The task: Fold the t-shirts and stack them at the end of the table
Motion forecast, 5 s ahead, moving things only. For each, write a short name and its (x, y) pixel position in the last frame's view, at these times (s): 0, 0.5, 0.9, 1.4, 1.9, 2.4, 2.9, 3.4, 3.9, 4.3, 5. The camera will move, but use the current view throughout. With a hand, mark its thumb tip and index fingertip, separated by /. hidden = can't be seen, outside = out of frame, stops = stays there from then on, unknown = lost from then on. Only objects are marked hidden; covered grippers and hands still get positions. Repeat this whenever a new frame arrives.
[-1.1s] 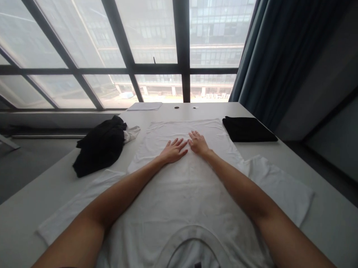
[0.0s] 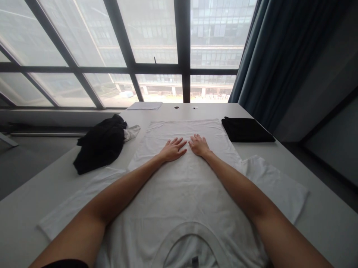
left hand: (187, 150)/(187, 142) (191, 165)/(194, 153) (238, 194)/(241, 174) (249, 195)/(250, 174) (249, 194)/(250, 174) (248, 193)/(251, 175) (243, 170)/(245, 160) (244, 174)/(248, 169) (240, 178)/(246, 168) (233, 172)/(239, 164) (229, 188)/(231, 177)
right hand: (189, 142)/(190, 137) (231, 151)/(231, 140) (271, 169)/(268, 161) (281, 172)/(280, 171) (282, 174)/(285, 178) (286, 173)/(280, 172) (274, 173)/(264, 164) (246, 188)/(238, 179) (266, 173)/(257, 168) (261, 176)/(250, 166) (252, 179)/(242, 170)

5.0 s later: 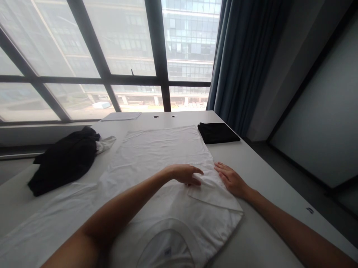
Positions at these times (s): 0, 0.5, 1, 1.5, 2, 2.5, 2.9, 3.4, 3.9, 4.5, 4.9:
left hand: (200, 184)/(203, 175) (204, 181)/(208, 180) (196, 190)/(195, 191) (207, 216)/(213, 213) (199, 210)/(207, 213) (209, 178)/(211, 166) (209, 179)/(208, 163) stops
right hand: (220, 174)/(212, 167) (218, 176)/(211, 168) (217, 177)/(211, 168) (220, 174)/(213, 165) (217, 176)/(211, 167) (219, 176)/(211, 168) (213, 172)/(209, 161) (212, 170)/(209, 161) (210, 173)/(206, 162) (209, 174)/(207, 162) (210, 172)/(208, 158)

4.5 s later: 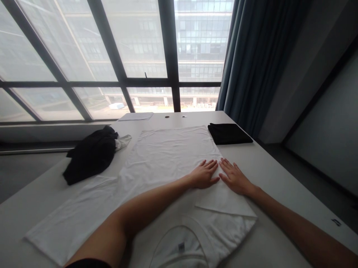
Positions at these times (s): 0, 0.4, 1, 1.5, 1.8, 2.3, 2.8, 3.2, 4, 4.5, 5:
left hand: (221, 179)/(220, 164) (220, 179)/(220, 164) (220, 179)/(221, 163) (220, 179)/(220, 164) (228, 190)/(232, 180) (232, 208)/(241, 189) (233, 230)/(249, 211) (235, 228)/(251, 218) (236, 241)/(255, 232) (229, 220)/(244, 209) (197, 211)/(201, 204)
right hand: (220, 174)/(218, 163) (222, 173)/(220, 159) (219, 176)/(217, 162) (223, 170)/(219, 160) (228, 167)/(222, 159) (227, 169)/(221, 161) (226, 168)/(221, 161) (230, 163)/(224, 159) (230, 163)/(227, 152) (223, 171)/(218, 163) (223, 171)/(218, 163)

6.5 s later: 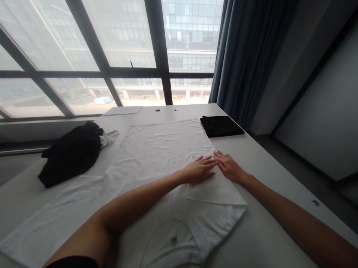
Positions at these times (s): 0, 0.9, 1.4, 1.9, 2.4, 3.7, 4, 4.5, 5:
left hand: (215, 178)/(219, 166) (216, 182)/(219, 165) (229, 214)/(240, 195) (232, 238)/(249, 215) (235, 232)/(251, 210) (233, 236)/(248, 221) (216, 170)/(219, 162) (212, 170)/(208, 156) (214, 177)/(214, 160)

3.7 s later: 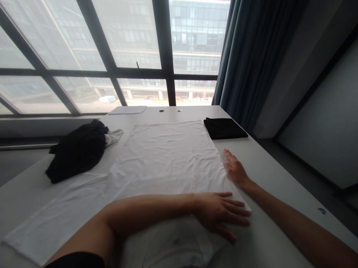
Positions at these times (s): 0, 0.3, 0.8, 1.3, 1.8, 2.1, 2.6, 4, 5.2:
left hand: (236, 240)/(252, 226) (219, 172)/(222, 165) (215, 173)/(211, 158) (217, 179)/(217, 162) (216, 180)/(216, 162) (214, 174)/(213, 159) (214, 174)/(214, 159) (155, 177)/(158, 164) (31, 211)/(27, 215)
right hand: (225, 159)/(221, 151) (224, 161)/(221, 151) (219, 165)/(216, 156) (218, 165)/(216, 157) (218, 165)/(215, 157) (218, 165)/(215, 157) (218, 166)/(215, 157) (170, 163)/(167, 154) (104, 202)/(101, 188)

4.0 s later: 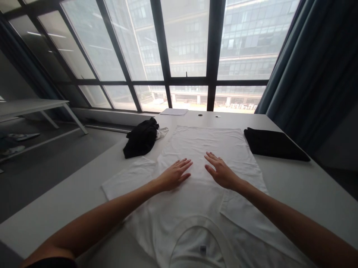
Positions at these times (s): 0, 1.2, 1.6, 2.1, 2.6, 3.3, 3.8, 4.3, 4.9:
left hand: (190, 174)/(194, 163) (117, 171)/(114, 173) (162, 174)/(164, 173) (158, 160)/(162, 158) (160, 162)/(163, 160) (161, 167)/(164, 159) (160, 164)/(159, 164) (168, 180)/(175, 169) (168, 180)/(176, 169)
right hand: (205, 165)/(203, 156) (151, 181)/(150, 170) (166, 154)/(162, 163) (171, 167)/(168, 159) (174, 169)/(170, 157) (167, 173)/(168, 164) (168, 173)/(168, 164) (151, 224)/(151, 217) (174, 205)/(172, 205)

